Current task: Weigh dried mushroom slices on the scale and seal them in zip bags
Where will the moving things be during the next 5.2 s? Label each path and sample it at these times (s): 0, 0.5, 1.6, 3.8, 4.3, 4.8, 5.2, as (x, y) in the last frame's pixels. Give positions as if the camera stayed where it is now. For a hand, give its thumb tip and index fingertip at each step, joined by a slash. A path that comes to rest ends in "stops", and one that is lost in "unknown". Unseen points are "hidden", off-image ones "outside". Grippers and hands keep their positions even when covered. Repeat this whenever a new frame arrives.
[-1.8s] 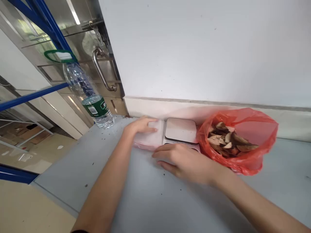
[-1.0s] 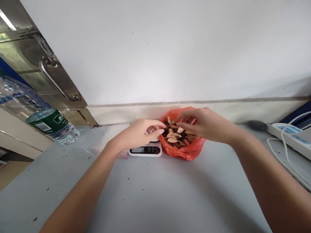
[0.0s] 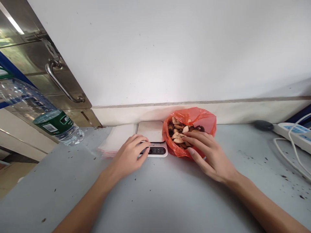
right hand: (189, 147)/(179, 140) (191, 146)/(181, 141) (189, 148)/(178, 143) (182, 117)/(181, 120) (179, 137)/(176, 136) (180, 135)/(175, 136) (182, 128)/(179, 125)

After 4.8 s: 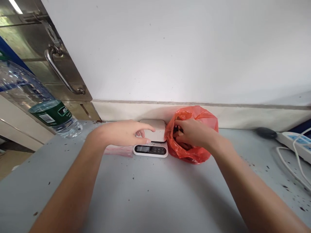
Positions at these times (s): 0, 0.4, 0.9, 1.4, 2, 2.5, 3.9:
handful of pale dried mushroom slices: hidden hidden (191, 125) (189, 121) (187, 115) (150, 128) (154, 132)
left hand: (149, 141)/(151, 131) (147, 141)/(149, 132) (147, 142)/(150, 131) (146, 142)/(149, 131) (138, 135)/(143, 125) (129, 134)/(134, 124) (138, 133)/(140, 125)
right hand: (182, 137)/(176, 137) (185, 129)/(182, 125) (181, 132)/(188, 131) (184, 139)/(183, 129) (174, 120)/(179, 119) (148, 131)/(147, 130) (190, 130)/(188, 127)

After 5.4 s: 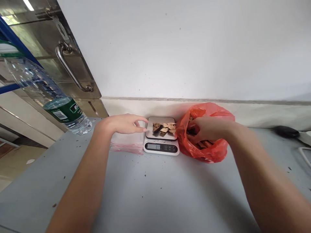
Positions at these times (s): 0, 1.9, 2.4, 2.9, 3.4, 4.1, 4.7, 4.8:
clear zip bag: hidden hidden hidden hidden (129, 134) (145, 113) (156, 117) (156, 115)
dark dried mushroom slice: hidden (195, 114) (172, 122) (163, 121) (163, 121) hidden hidden hidden
left hand: (145, 131)/(145, 122) (142, 126)/(143, 120) (143, 130)/(144, 121) (130, 143)/(134, 134) (125, 143)/(133, 135) (143, 114)/(141, 106) (166, 141)/(168, 92) (162, 137)/(164, 91)
right hand: (195, 140)/(202, 138) (202, 118)/(203, 122) (172, 124)/(172, 133) (183, 112)/(179, 117) (186, 110)/(181, 115) (165, 115)/(148, 105) (163, 120)/(156, 105) (163, 122)/(152, 103)

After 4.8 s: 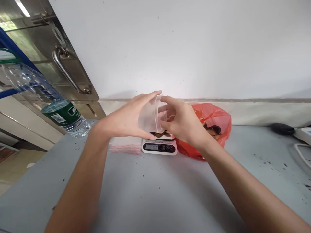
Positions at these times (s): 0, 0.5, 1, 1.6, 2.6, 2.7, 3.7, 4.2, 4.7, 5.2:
clear zip bag: (152, 116) (151, 117) (152, 116) (139, 121) (146, 127) (145, 128) (130, 131) (131, 131) (135, 133) (139, 134)
handful of pale dried mushroom slices: (164, 135) (164, 135) (164, 135) (159, 129) (161, 98) (161, 98) (124, 136) (123, 138) (130, 141) (133, 143)
few dark dried mushroom slices: (152, 130) (152, 130) (152, 130) (152, 130) (152, 130) (152, 130) (154, 127) (158, 128) (159, 126) (162, 120)
left hand: (158, 138)/(159, 93) (151, 130)/(154, 107) (161, 136)/(157, 98) (145, 130)/(141, 118) (163, 126)/(160, 116) (165, 123)/(160, 115) (148, 126)/(142, 120) (151, 129)/(143, 122) (152, 132)/(143, 127) (157, 136)/(151, 127)
right hand: (158, 123)/(147, 104) (162, 125)/(147, 116) (157, 118)/(163, 116) (159, 140)/(156, 126) (152, 103)/(155, 92) (151, 107)/(155, 96) (154, 135)/(146, 121) (165, 132)/(154, 131) (167, 129)/(159, 132) (168, 120)/(163, 123)

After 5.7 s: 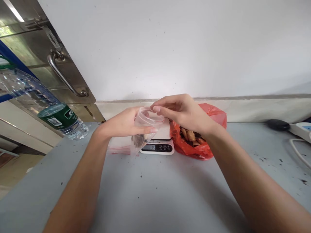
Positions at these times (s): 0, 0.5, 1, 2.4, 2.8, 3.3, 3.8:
clear zip bag: (145, 129) (150, 125) (154, 113) (159, 120) (157, 121) (156, 124) (161, 124)
handful of pale dried mushroom slices: (139, 140) (148, 139) (146, 127) (158, 133) (154, 132) (152, 136) (157, 135)
left hand: (159, 132)/(159, 117) (163, 126)/(164, 111) (155, 107)/(150, 106) (148, 107)/(144, 109) (149, 104)/(145, 109) (157, 107)/(153, 113) (158, 108)/(157, 114)
right hand: (151, 110)/(149, 117) (158, 115)/(166, 116) (165, 111)/(180, 113) (175, 108)/(177, 106) (175, 115)/(186, 118) (169, 116)/(181, 121) (162, 115)/(180, 120)

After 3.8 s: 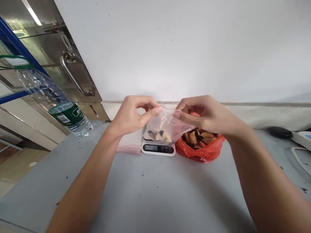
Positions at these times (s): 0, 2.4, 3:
clear zip bag: (165, 126) (196, 135) (232, 142)
handful of pale dried mushroom slices: (160, 135) (184, 145) hidden
left hand: (162, 110)/(161, 115) (174, 98)/(174, 103) (210, 148)/(209, 143)
right hand: (167, 117)/(183, 122) (205, 132)/(196, 132) (234, 148)/(219, 131)

